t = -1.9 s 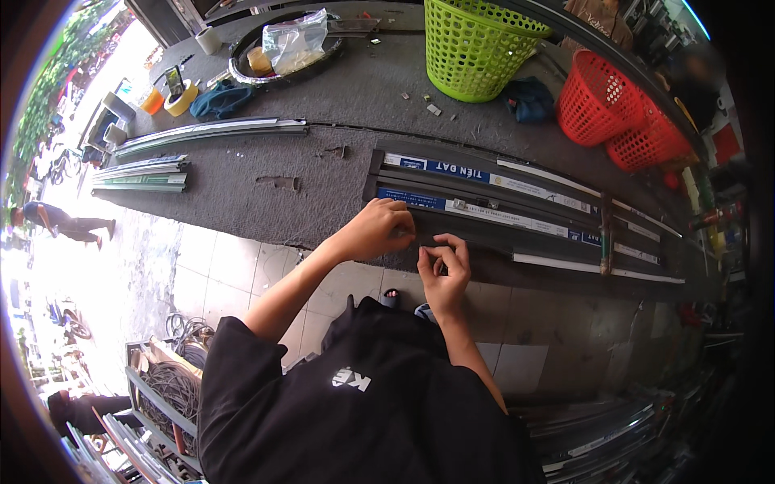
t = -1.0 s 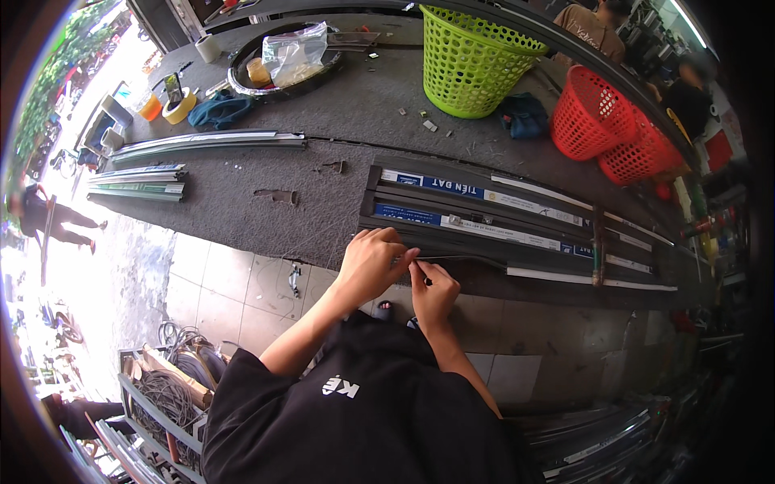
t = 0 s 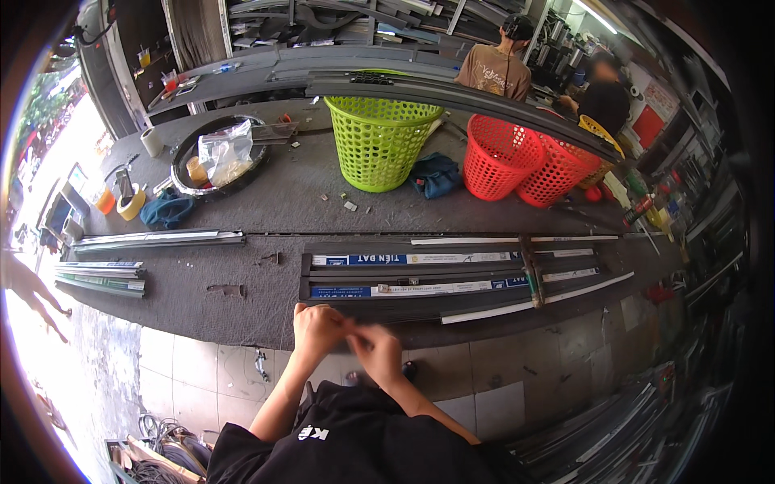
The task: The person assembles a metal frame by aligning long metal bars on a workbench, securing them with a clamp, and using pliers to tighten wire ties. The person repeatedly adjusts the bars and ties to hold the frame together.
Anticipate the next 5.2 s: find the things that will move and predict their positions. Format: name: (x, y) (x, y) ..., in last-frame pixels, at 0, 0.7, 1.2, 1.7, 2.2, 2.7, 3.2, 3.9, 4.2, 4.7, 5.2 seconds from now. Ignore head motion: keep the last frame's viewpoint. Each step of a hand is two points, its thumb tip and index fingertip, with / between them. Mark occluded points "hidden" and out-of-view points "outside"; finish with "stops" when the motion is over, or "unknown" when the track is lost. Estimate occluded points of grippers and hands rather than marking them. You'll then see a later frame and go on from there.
small metal clip: (383, 289) (383, 289) (383, 289) (383, 289) (383, 289) (383, 289) (385, 285) (394, 272) (397, 277) hidden hidden
thin grey wire: (354, 327) (382, 326) (409, 324) (372, 315) (380, 320) (391, 314) (397, 319) (396, 308) (396, 306) (369, 301) (372, 293)
left hand: (351, 322)/(340, 324) (391, 342)/(383, 337) (376, 370)/(378, 376) (264, 231)/(268, 251) (308, 240)/(305, 234) (338, 254)/(338, 246) (381, 286)/(379, 285) (386, 267)/(395, 280) (391, 274)/(400, 281) (383, 279)/(382, 269) (387, 293)/(387, 263)
right hand: (355, 337)/(354, 330) (374, 352)/(371, 335) (396, 330)/(377, 330) (430, 289)/(418, 295) (423, 293)/(413, 303) (427, 287)/(416, 288) (418, 296)/(412, 302) (398, 281)/(394, 291) (401, 280)/(395, 291) (384, 284)/(383, 271) (387, 281)/(386, 277)

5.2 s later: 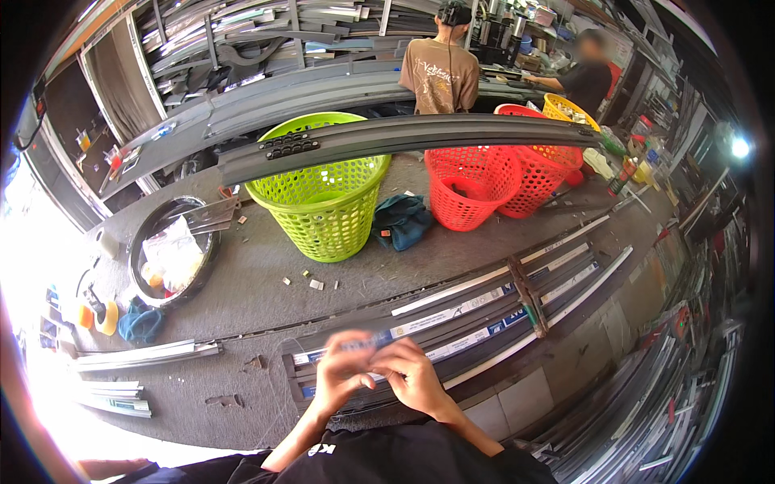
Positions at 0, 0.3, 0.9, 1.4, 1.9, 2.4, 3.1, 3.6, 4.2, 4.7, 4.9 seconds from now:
thin grey wire: (363, 387) (369, 385) (365, 368) (360, 369) (357, 370) (350, 376) (366, 383) (359, 388) (353, 381) (347, 387) (352, 382)
left hand: (378, 385)/(371, 350) (371, 385)/(379, 376) (361, 369)/(362, 369) (346, 362)/(362, 364) (350, 365)/(351, 364) (341, 362)/(341, 356) (365, 389)/(379, 380) (352, 374)/(363, 366) (351, 370)/(348, 371) (324, 357)/(329, 361) (339, 369)/(339, 369)
right hand: (375, 370)/(373, 365) (375, 361)/(368, 367) (366, 363)/(371, 365) (363, 369)/(365, 362) (363, 368)/(366, 361) (358, 373)/(361, 355) (373, 372)/(371, 381) (366, 374)/(365, 380) (359, 380)/(351, 377) (351, 386)/(346, 379) (362, 380)/(362, 358)

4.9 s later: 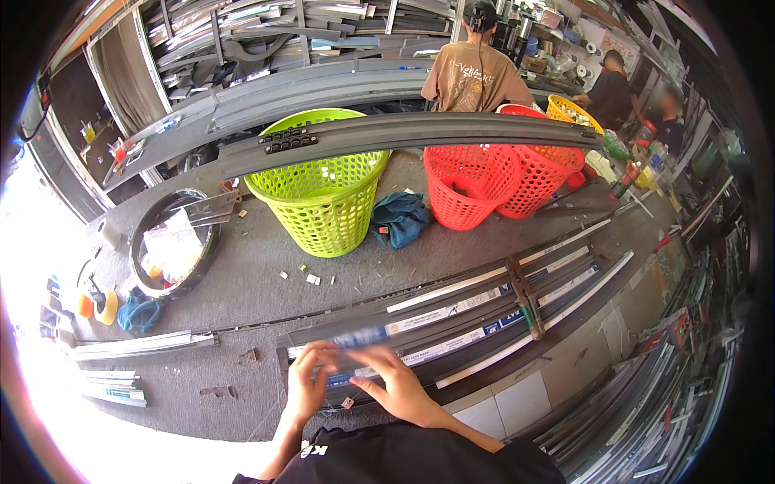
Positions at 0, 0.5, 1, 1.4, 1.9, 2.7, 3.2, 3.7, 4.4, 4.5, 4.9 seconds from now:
small metal clip: (348, 403) (347, 403) (348, 404) (347, 402) (347, 403) (346, 402) (348, 402) (349, 403) (358, 404) (376, 401) (455, 398)
thin grey wire: (345, 378) (351, 377) (354, 380) (348, 372) (348, 388) (349, 379) (367, 388) (369, 395) (344, 406) (352, 404) (391, 404)
left hand: (332, 364)/(333, 364) (353, 366)/(350, 356) (346, 389)/(353, 383) (333, 369)/(347, 359) (350, 396)/(346, 382) (332, 355)/(335, 361) (363, 373)/(366, 361) (289, 344)/(300, 345) (326, 398)/(324, 390) stops
right hand: (355, 375)/(356, 354) (357, 369)/(353, 365) (356, 370)/(351, 377) (353, 370)/(347, 370) (351, 389)/(344, 388) (360, 376)/(356, 377) (371, 371)/(365, 371) (383, 376)/(380, 374) (360, 408)/(359, 398) (378, 404)/(377, 395) (451, 404)/(455, 394)

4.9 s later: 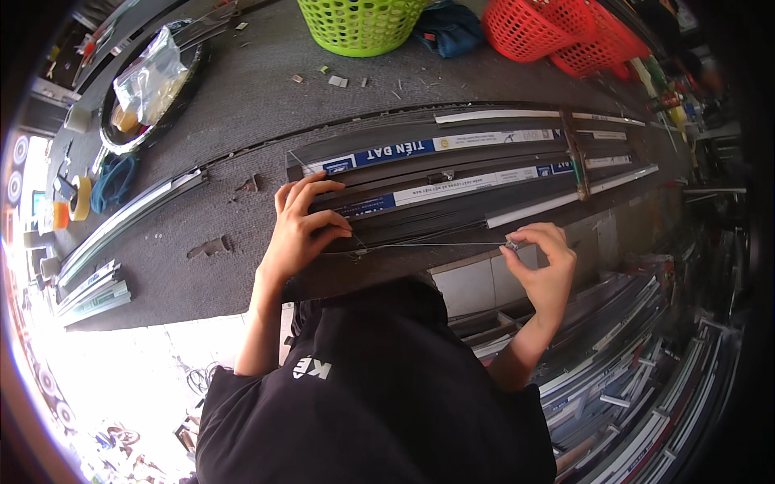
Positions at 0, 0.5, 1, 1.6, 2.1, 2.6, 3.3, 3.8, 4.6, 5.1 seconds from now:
long white-faced metal rail: (581, 195) (581, 195) (581, 195) (577, 194) (564, 203) (544, 212) stops
small metal clip: (512, 244) (516, 248) (494, 253) (399, 209) (385, 198) (307, 267) (422, 250) (425, 254) hidden hidden
thin grey wire: (434, 244) (436, 247) (408, 245) (426, 228) (411, 230) (358, 261) (409, 285) (412, 286) (356, 270) (368, 268)
left hand: (346, 234)/(342, 225) (344, 235)/(340, 223) (486, 269)/(503, 247) (393, 214)/(387, 218) (378, 200)/(379, 208) (323, 265)/(324, 265) (414, 258)/(406, 253) (412, 268)/(413, 258) (411, 265)/(408, 266) (410, 263)/(406, 266)
right hand: (505, 251)/(514, 238) (511, 254)/(521, 240) (484, 265)/(489, 245) (504, 223)/(512, 202) (485, 230)/(493, 212) (449, 245)/(455, 226) (443, 255)/(442, 236) (439, 253)/(441, 237) stops

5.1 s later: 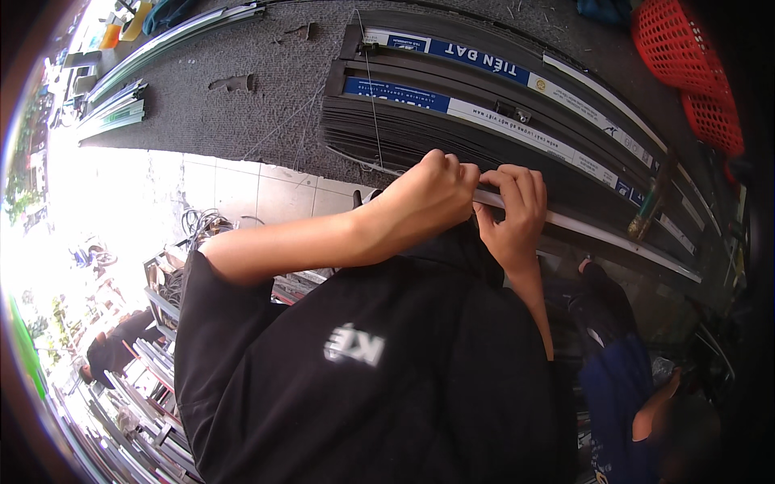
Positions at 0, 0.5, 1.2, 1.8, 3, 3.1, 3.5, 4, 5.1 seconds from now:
thin grey wire: (387, 171) (403, 187) (366, 169) (363, 166) hidden hidden hidden hidden (361, 201)
left hand: (436, 190)/(430, 190) (445, 201)/(442, 191) (441, 196)/(436, 193) (440, 188)/(429, 176) (438, 184)/(436, 182) (435, 187)/(434, 186) (434, 195)/(433, 192) (450, 189)/(444, 189) (450, 200)/(447, 190)

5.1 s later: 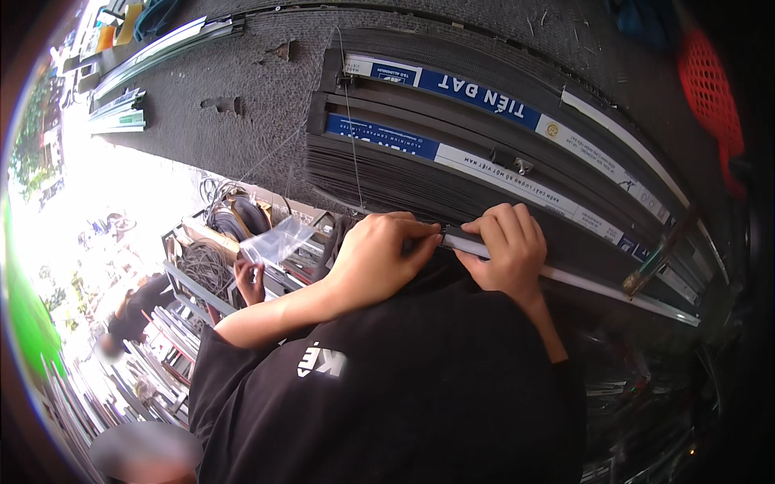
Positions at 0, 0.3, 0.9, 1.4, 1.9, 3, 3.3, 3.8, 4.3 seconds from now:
long white-faced metal rail: (581, 282) (582, 280) (595, 275) (558, 274) (549, 267) (534, 276) (522, 279) (486, 267) (433, 238)
thin grey wire: (361, 208) (364, 206) (400, 176) stops
left hand: (434, 240)/(436, 225) (439, 254)/(436, 234) (470, 187)/(528, 158) (473, 192)/(531, 167) (363, 89)/(380, 60) (365, 122)/(391, 98) (397, 166)/(445, 157) (399, 166)/(447, 159) (405, 160)/(453, 162)
right hand: (461, 244)/(473, 231) (459, 238)/(472, 226) (456, 245)/(473, 219) (419, 246)/(417, 214) (409, 223)/(411, 191) (411, 226)/(420, 193) (406, 235)/(412, 203) (365, 226)/(356, 196) (331, 210)/(320, 177)

